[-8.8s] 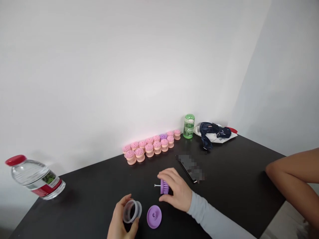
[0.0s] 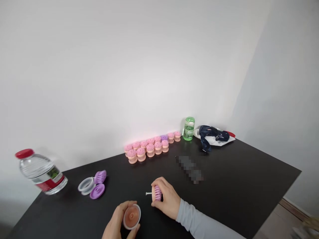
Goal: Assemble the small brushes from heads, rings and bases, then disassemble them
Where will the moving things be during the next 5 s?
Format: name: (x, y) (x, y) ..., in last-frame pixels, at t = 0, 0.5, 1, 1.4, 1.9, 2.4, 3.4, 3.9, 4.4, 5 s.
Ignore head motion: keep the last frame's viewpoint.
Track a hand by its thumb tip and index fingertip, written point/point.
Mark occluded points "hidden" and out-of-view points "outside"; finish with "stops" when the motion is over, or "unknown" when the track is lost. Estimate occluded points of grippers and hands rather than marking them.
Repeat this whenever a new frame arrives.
purple brush head: (100, 177) (100, 177) (100, 177) (100, 177) (100, 177) (100, 177) (100, 177) (100, 177) (100, 174) (99, 170)
purple round base: (97, 191) (97, 191) (97, 191) (97, 191) (97, 191) (97, 191) (97, 191) (97, 191) (97, 186) (97, 181)
pink brush head: (156, 193) (152, 191) (152, 191) (152, 191) (144, 205) (134, 199) hidden hidden hidden (82, 195)
clear plastic ring: hidden (127, 224) (130, 224) (126, 215) (130, 216) hidden hidden hidden (47, 231) (47, 231)
peach round base: hidden (142, 218) (144, 223) (166, 176) (157, 196) (144, 207) hidden hidden (78, 221) (78, 221)
right hand: (154, 207)/(151, 189) outside/(139, 206) outside/(139, 218) (164, 186)/(165, 174) (161, 207)/(156, 192) (159, 215)/(146, 202) (160, 207)/(151, 202) (161, 208)/(151, 205) (162, 209)/(151, 205) (162, 212)/(151, 208)

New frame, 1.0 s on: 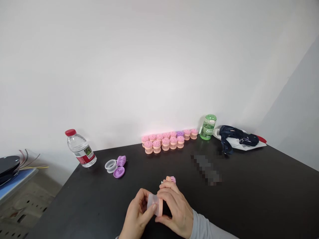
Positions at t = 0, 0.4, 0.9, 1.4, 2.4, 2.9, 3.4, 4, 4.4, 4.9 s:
purple brush head: (121, 161) (121, 161) (121, 161) (121, 161) (121, 161) (121, 161) (121, 157) (121, 154) stops
purple round base: (119, 172) (119, 172) (119, 172) (119, 172) (119, 172) (119, 172) (119, 167) (119, 163) stops
pink brush head: (170, 180) (170, 180) (161, 191) (151, 184) hidden hidden hidden (108, 172) (103, 180) (101, 181)
clear plastic ring: (153, 204) (148, 196) (150, 198) hidden hidden hidden (88, 193) (88, 193) (90, 190) (92, 187)
peach round base: (160, 206) (182, 170) (171, 186) (158, 194) hidden hidden (106, 191) stops
left hand: (158, 201)/(153, 205) (152, 198)/(149, 190) (156, 206)/(158, 182) (159, 207)/(162, 195) (120, 181)/(121, 177) (111, 184)/(111, 172) unknown
right hand: (154, 219)/(156, 202) (179, 179)/(180, 167) (173, 197)/(170, 183) (172, 204)/(161, 190) (173, 197)/(165, 191) (174, 198)/(165, 193) (175, 199)/(165, 194) (175, 202)/(164, 196) (175, 200)/(165, 196) (178, 171)/(173, 162)

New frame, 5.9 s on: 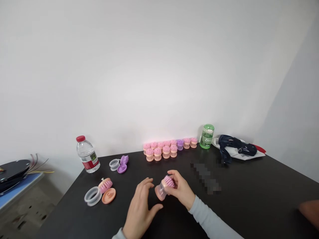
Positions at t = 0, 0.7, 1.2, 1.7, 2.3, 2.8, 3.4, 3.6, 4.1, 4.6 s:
pink brush head: (168, 183) (164, 198) (165, 198) (165, 198) (166, 198) (166, 199) (174, 188) (171, 192) (160, 190) (160, 190)
clear plastic ring: (163, 189) (157, 204) (157, 203) (159, 203) (159, 203) (160, 203) (155, 195) (149, 195) (156, 201) (156, 206)
peach round base: (159, 193) (153, 208) (154, 207) (154, 209) (155, 209) (155, 209) (150, 201) (156, 197) (164, 201) (166, 198)
left hand: (157, 202)/(154, 189) (160, 209)/(158, 204) (160, 208)/(159, 203) (159, 208)/(158, 206) (160, 209)/(158, 211) (161, 209)/(159, 211) (155, 203)/(153, 186) (154, 199)/(151, 187) (162, 208)/(157, 197) (157, 197)/(155, 208)
right hand: (167, 188)/(168, 173) (164, 214)/(160, 188) (161, 219)/(160, 187) (162, 216)/(160, 191) (162, 218)/(161, 192) (162, 217)/(161, 196) (170, 199)/(169, 185) (169, 204)/(166, 187) (160, 219)/(158, 192) (162, 208)/(159, 205)

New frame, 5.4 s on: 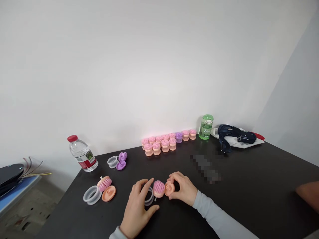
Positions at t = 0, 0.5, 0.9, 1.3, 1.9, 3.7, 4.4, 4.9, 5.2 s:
pink brush head: (159, 189) (154, 185) (153, 194) (112, 212) (106, 194) (99, 202) stops
clear plastic ring: (149, 196) (142, 195) (137, 195) (98, 219) hidden (88, 200) stops
peach round base: (169, 189) (163, 198) (158, 211) (121, 230) (114, 202) (101, 214) stops
pink brush head: (172, 141) (172, 141) (172, 141) (172, 141) (172, 141) (175, 146) (165, 190) stops
clear ring with peach base: (172, 147) (172, 147) (172, 147) (172, 147) (172, 147) (172, 151) (159, 198) stops
left hand: (154, 205)/(154, 181) (162, 207)/(161, 184) (154, 219)/(162, 199) (117, 232)/(124, 206) (113, 208)/(118, 188) (136, 203)/(139, 193) (162, 200)/(160, 196) stops
right hand: (170, 200)/(172, 186) (166, 213)/(166, 192) (169, 205)/(167, 194) (173, 202)/(168, 198) (174, 202)/(168, 199) (171, 147)/(173, 143) (164, 200)/(162, 190) (165, 206)/(161, 181) (166, 208)/(161, 183)

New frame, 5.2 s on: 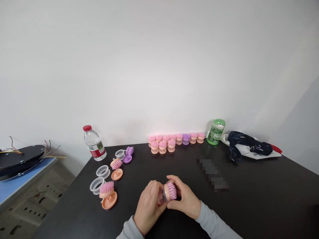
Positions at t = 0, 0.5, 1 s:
pink brush head: (170, 191) (171, 192) (180, 204)
clear ring with peach base: (162, 195) (164, 196) (158, 231)
left hand: (164, 200)/(164, 195) (165, 201)/(164, 196) (159, 230)/(167, 214)
right hand: (169, 206)/(166, 181) (169, 205)/(167, 186) (178, 221)/(176, 199)

